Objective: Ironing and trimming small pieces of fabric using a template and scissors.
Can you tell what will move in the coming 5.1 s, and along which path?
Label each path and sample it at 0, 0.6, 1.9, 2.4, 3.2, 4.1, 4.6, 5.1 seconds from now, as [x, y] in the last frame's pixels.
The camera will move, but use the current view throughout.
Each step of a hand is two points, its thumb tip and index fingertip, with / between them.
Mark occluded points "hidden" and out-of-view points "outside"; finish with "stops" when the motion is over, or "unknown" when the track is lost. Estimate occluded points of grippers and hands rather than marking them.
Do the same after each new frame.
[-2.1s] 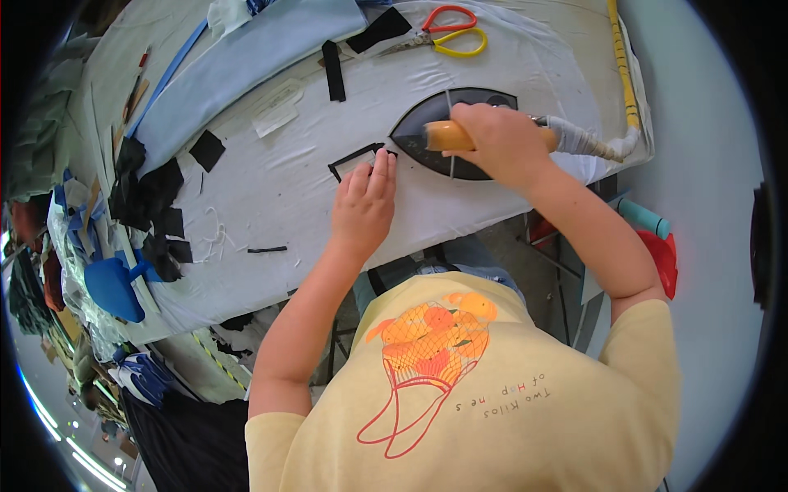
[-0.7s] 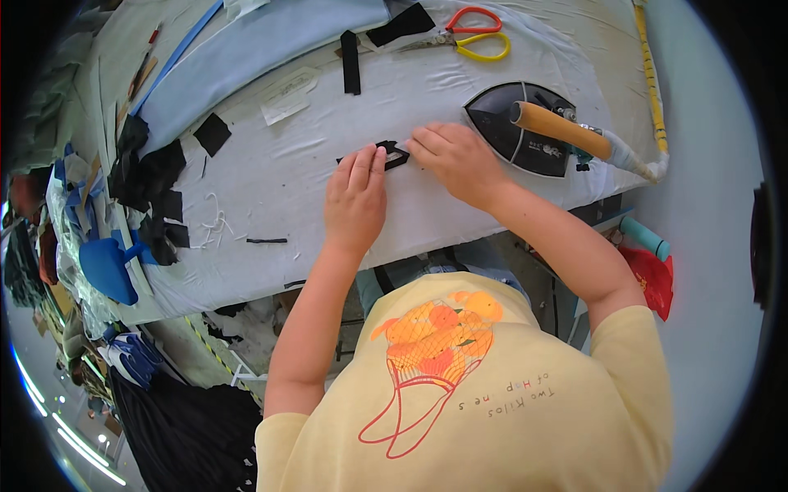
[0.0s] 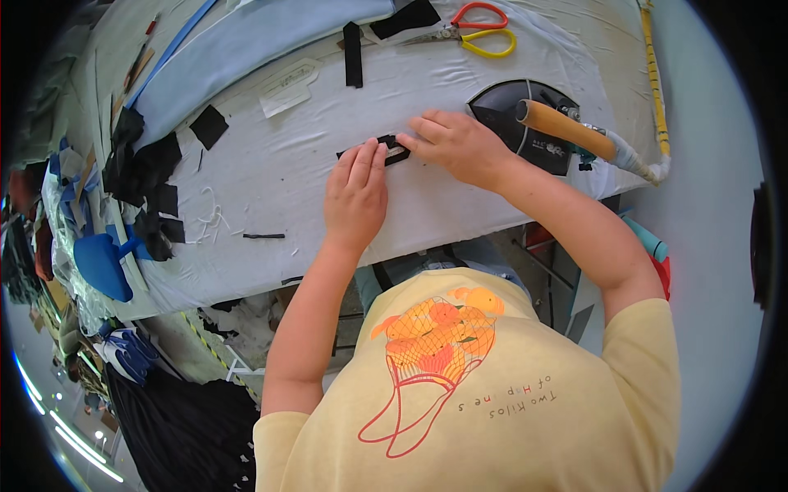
right hand: [434, 150]/[401, 137] [431, 156]/[400, 142] [420, 165]/[395, 143] [411, 167]/[398, 136] [409, 174]/[398, 159] [405, 140]/[405, 137] [401, 142]/[402, 137] [401, 159]/[393, 154]

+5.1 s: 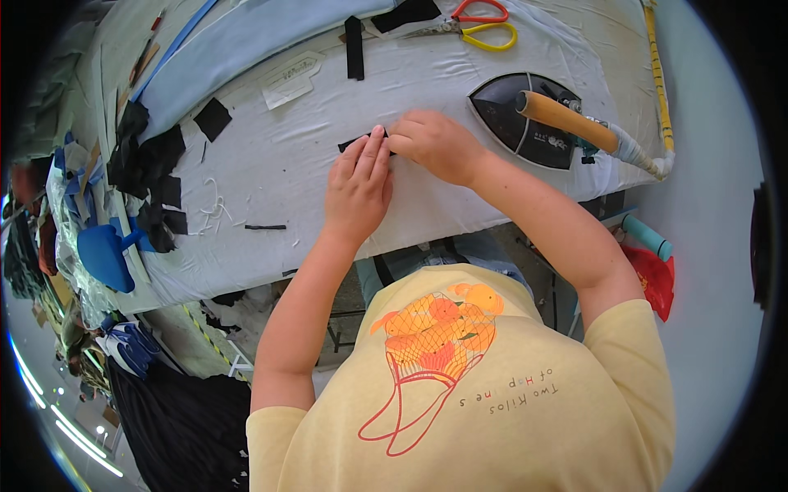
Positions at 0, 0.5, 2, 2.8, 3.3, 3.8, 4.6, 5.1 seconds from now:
steam iron with wooden handle: [532, 118] [532, 118] [532, 118] [532, 118] [532, 118] [486, 118] [448, 126] [416, 138]
black fabric piece folded around a template: [374, 146] [376, 146] [375, 147] [374, 147] [376, 146] [377, 145] [374, 146] [355, 161]
left hand: [384, 173]/[386, 139] [384, 171]/[396, 134] [386, 171]/[399, 139] [390, 169]/[400, 138] [380, 170]/[401, 139] [380, 171]/[402, 140] [376, 177]/[385, 149] [336, 194]/[339, 175]
right hand: [404, 151]/[395, 146] [430, 155]/[418, 142] [428, 180]/[408, 153] [419, 187]/[406, 160] [463, 164]/[462, 134] [476, 121]/[498, 97] [433, 136]/[440, 109] [411, 151]/[402, 132]

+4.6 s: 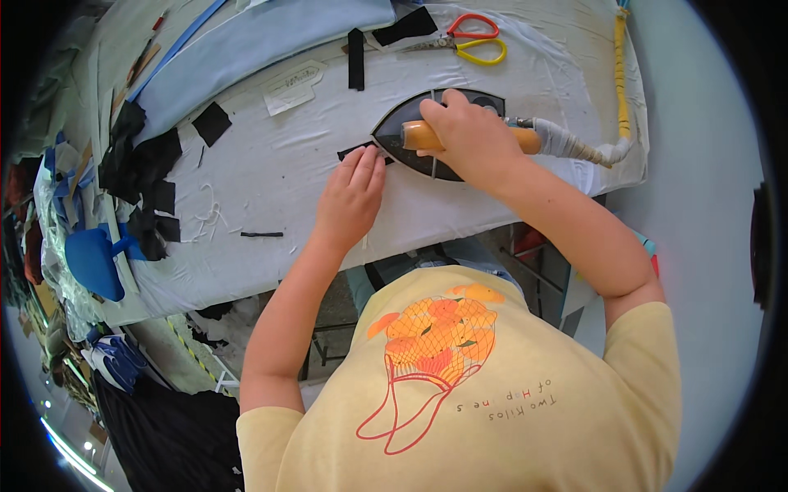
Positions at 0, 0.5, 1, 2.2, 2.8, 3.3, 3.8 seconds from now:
steam iron with wooden handle: [443, 135] [414, 146] [510, 135] [519, 128] stops
black fabric piece folded around a template: [371, 155] [353, 169] [374, 156] [373, 153] stops
left hand: [372, 184]/[380, 158] [333, 201]/[337, 182] [362, 170]/[372, 147] [373, 175]/[375, 145] [368, 177]/[378, 142] [365, 180]/[376, 143] [377, 176]/[389, 138]
right hand: [428, 145]/[436, 119] [407, 159]/[400, 140] [507, 142]/[517, 121] [385, 143]/[390, 140] [407, 142]/[401, 135] [392, 172]/[387, 159] [388, 196]/[375, 170]

